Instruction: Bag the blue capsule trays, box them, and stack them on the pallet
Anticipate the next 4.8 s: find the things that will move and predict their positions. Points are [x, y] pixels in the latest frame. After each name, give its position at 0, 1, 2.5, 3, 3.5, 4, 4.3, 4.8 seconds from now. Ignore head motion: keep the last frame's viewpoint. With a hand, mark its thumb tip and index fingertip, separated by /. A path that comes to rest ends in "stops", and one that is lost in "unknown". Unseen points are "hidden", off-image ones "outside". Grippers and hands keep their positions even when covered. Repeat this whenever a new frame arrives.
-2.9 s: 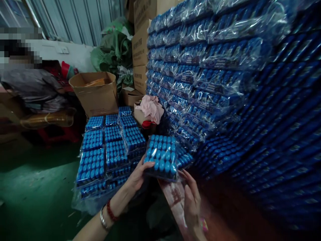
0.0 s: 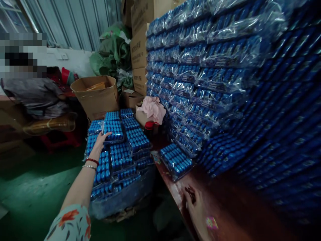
bagged blue capsule tray: [176, 161] [172, 162] [119, 148] stops
dark bottle with red lid: [149, 129] [149, 129] [149, 129] [149, 129] [149, 129] [149, 129] [149, 129] [161, 137]
left hand: [111, 130]/[108, 129] [163, 160]/[162, 158] [114, 150]/[107, 147] [113, 144]/[110, 141] [112, 142]/[108, 140] [113, 135]/[110, 131] [151, 131]/[144, 122] [162, 139]/[159, 130]
right hand: [186, 191]/[188, 186] [187, 164]/[185, 162] [162, 191]/[160, 188] [166, 193]/[164, 191] [165, 192]/[162, 191] [174, 190]/[170, 187] [179, 185]/[175, 182] [180, 186]/[175, 185]

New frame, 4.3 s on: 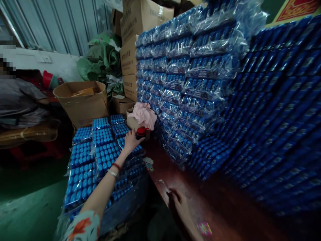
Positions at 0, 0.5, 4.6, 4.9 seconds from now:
dark bottle with red lid: [141, 135] [153, 143] [156, 153] [156, 153]
small box with pink cloth: [141, 118] [141, 118] [109, 115] [111, 116]
left hand: [143, 138]/[135, 129] [154, 145]/[151, 136] [114, 109]/[112, 100] [114, 107]/[112, 100]

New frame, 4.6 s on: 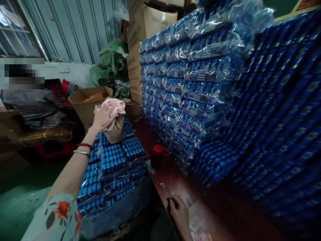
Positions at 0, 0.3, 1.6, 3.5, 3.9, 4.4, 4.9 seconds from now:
dark bottle with red lid: [157, 157] [157, 157] [107, 142] [127, 153] hidden hidden hidden
left hand: [116, 113]/[115, 105] [116, 112]/[115, 105] [116, 144]/[105, 140] outside outside outside outside/[221, 233]
right hand: [171, 199]/[167, 199] [172, 199]/[167, 200] [172, 199]/[168, 197] outside outside outside outside

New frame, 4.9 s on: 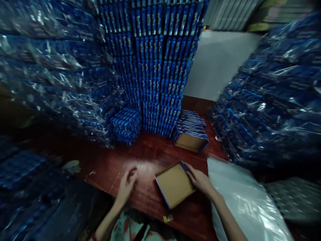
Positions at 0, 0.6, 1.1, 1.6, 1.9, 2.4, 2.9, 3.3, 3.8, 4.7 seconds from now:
shallow cardboard display box: [175, 185] [151, 174] [151, 174] [151, 174] [151, 174] [159, 189] [158, 188] [161, 192] stops
block of blue capsules: [126, 120] [126, 120] [126, 121] [147, 143] [159, 177] [156, 179] [156, 178] [159, 179] [161, 182] [161, 182]
clear plastic bag: hidden hidden hidden hidden hidden hidden hidden [250, 214] [201, 178] [197, 189]
left hand: [136, 175]/[136, 169] [113, 128]/[111, 126] [110, 123]/[113, 123] [130, 146]/[134, 140] [147, 182]/[147, 172] [147, 175]/[143, 163] [158, 167]/[155, 155] [155, 176]/[149, 163] [209, 222]/[218, 199] [191, 176]/[193, 171]
right hand: [189, 171]/[184, 162] [151, 148]/[151, 149] [139, 113]/[139, 113] [159, 135]/[161, 130] [171, 166]/[171, 160] [162, 166]/[163, 159] [191, 183]/[189, 176] [243, 221]/[244, 225] [217, 185]/[220, 194] unknown

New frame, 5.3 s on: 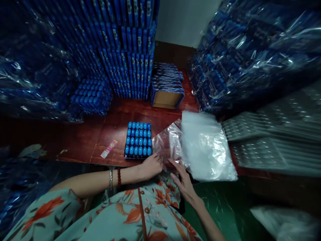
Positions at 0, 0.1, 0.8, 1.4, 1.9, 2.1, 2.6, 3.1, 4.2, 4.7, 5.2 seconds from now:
clear plastic bag: [169, 144] [169, 142] [170, 141] [165, 146] [154, 137] [152, 135] [145, 114] [143, 104] [148, 123] [148, 125] [150, 125]
left hand: [159, 166]/[162, 164] [162, 163]/[167, 160] [166, 160]/[170, 161] [159, 137]/[150, 141] [139, 132]/[137, 133] [135, 129]/[130, 131] [127, 106]/[129, 107] [120, 91]/[127, 94] [132, 141]/[134, 141] [132, 139]/[132, 142] [133, 138]/[132, 140]
right hand: [169, 174]/[168, 158] [166, 172]/[170, 154] [171, 167]/[169, 163] [165, 139]/[170, 139] [157, 130]/[163, 142] [156, 133]/[161, 137] [149, 106]/[157, 115] [163, 100]/[162, 102] [159, 135]/[158, 136] [158, 137]/[158, 135] [157, 138]/[155, 136]

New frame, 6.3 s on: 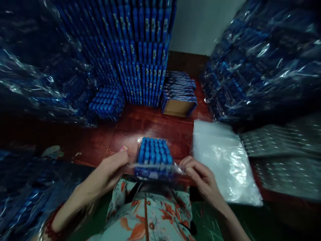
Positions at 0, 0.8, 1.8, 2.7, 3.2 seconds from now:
shallow cardboard display box: [154, 169] [153, 138] [148, 138] [156, 137] [156, 139]
block of blue capsules: [154, 154] [152, 124] [146, 123] [153, 125] [155, 125]
clear plastic bag: [155, 161] [155, 121] [150, 122] [159, 132] [158, 134]
left hand: [129, 164]/[130, 171] [133, 100]/[140, 101] [124, 101]/[132, 104] [141, 149]/[151, 150] [138, 147]/[142, 151]
right hand: [186, 166]/[186, 177] [189, 101]/[194, 98] [305, 105]/[306, 96] [185, 128]/[176, 127] [176, 135]/[173, 142]

